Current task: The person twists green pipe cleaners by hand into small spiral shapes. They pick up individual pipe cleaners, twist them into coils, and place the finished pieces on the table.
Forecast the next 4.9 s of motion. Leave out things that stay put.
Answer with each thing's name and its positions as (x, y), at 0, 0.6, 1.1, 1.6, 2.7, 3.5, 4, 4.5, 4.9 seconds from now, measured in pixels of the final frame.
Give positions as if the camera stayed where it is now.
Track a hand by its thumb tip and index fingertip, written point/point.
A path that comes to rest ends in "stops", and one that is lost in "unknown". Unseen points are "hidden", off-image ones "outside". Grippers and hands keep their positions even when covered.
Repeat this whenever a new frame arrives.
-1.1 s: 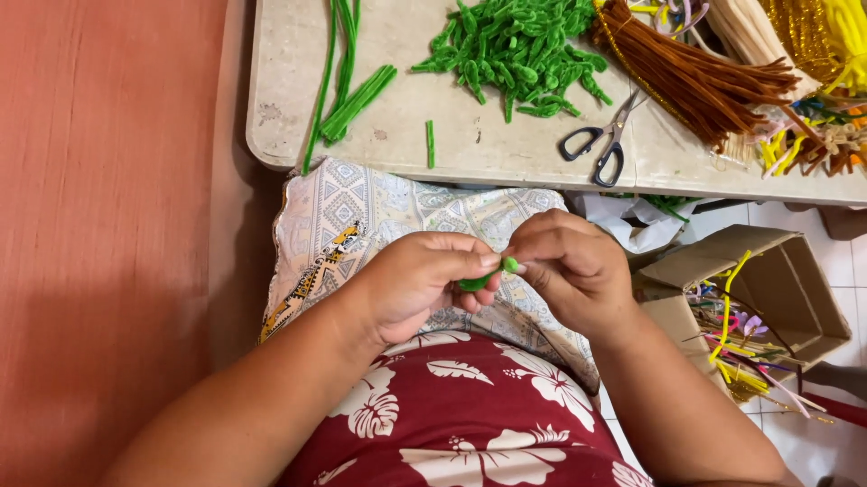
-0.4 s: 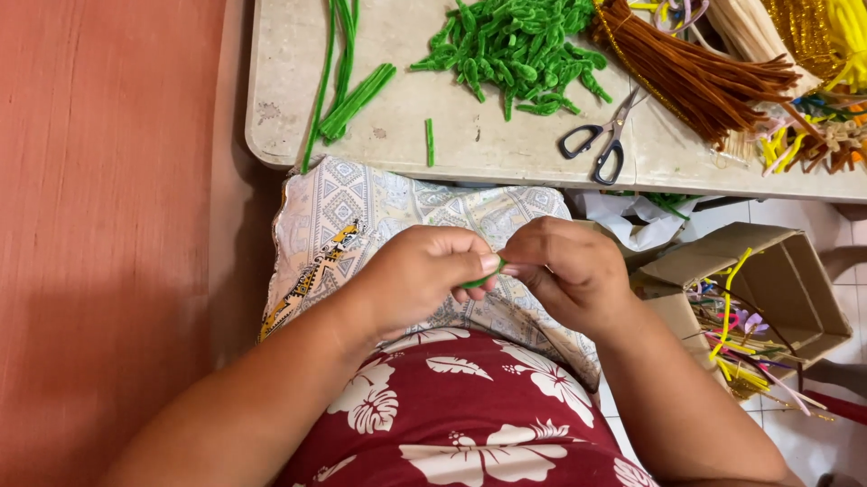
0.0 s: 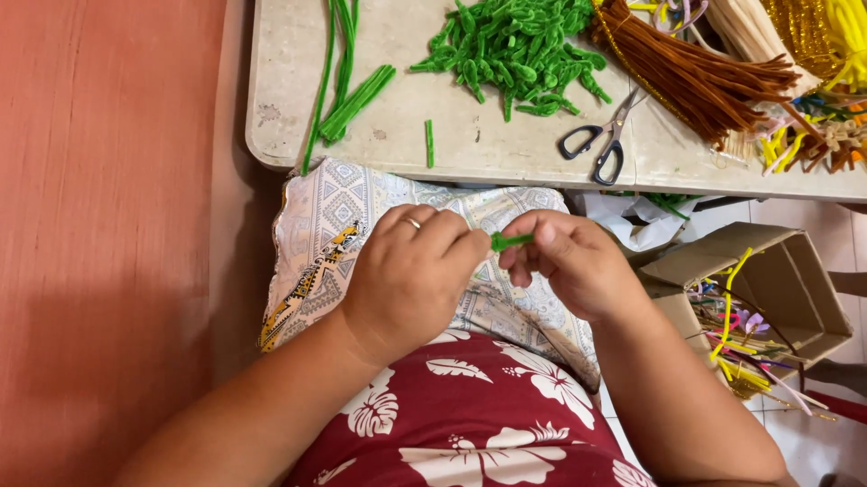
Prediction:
green twisted pipe cleaner: (499, 242) (507, 260) (500, 260) (499, 244) (475, 273) (476, 240) (482, 215) (474, 229) (470, 209)
left hand: (479, 248)/(479, 244) (486, 261)/(493, 283) (486, 259)/(484, 261) (477, 246)/(483, 252) (484, 255)/(485, 274) (461, 211)/(463, 220) (482, 213)/(489, 215) (470, 202)/(485, 213) (456, 182)/(482, 193)
right hand: (542, 226)/(504, 242) (508, 261)/(508, 252) (512, 259)/(506, 265) (564, 208)/(516, 213) (505, 258)/(500, 261) (503, 245)/(491, 233) (491, 232)/(481, 238) (476, 237)/(471, 242) (473, 237)/(467, 245)

